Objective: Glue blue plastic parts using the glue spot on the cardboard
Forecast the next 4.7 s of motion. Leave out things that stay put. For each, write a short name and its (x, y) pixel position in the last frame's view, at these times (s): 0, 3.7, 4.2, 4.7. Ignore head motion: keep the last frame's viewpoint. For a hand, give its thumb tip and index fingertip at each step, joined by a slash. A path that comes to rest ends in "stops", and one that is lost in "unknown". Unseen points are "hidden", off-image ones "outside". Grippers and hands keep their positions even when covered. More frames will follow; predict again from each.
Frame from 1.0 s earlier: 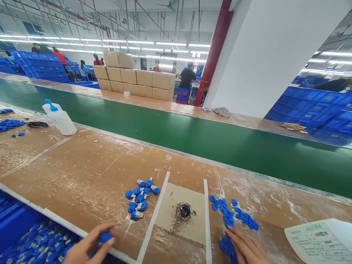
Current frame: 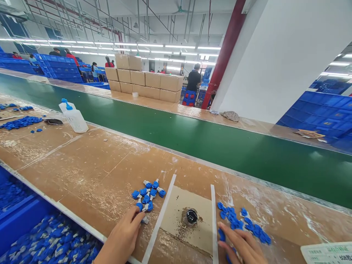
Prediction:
blue and white plastic part: hidden (154, 210) (154, 215) (154, 221)
left hand: (137, 223)/(147, 217) (150, 212)/(156, 209) (153, 219)/(161, 214) (152, 223)/(159, 212)

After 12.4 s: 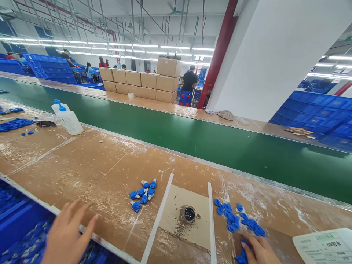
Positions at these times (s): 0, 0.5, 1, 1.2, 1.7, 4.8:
blue plastic cap: hidden hidden (203, 223) (188, 213) (186, 211) hidden
left hand: (95, 215)/(93, 206) (155, 185)/(157, 186) (161, 188)/(160, 183) (158, 190)/(163, 183) (160, 189)/(165, 187) (153, 195)/(152, 193)

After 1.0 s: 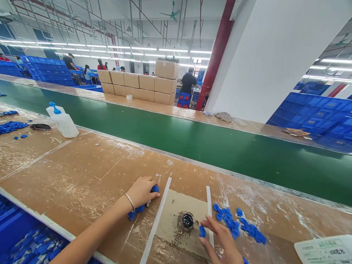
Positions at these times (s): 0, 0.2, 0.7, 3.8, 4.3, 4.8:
blue plastic cap: (202, 232) (186, 221) (184, 218) hidden hidden hidden
left hand: (159, 194)/(158, 188) (155, 196)/(161, 188) (157, 195)/(163, 193) (150, 202)/(149, 199) (153, 205)/(155, 207) (163, 216)/(166, 211)
right hand: (207, 236)/(208, 217) (186, 225)/(190, 208) (182, 221)/(189, 206) unknown

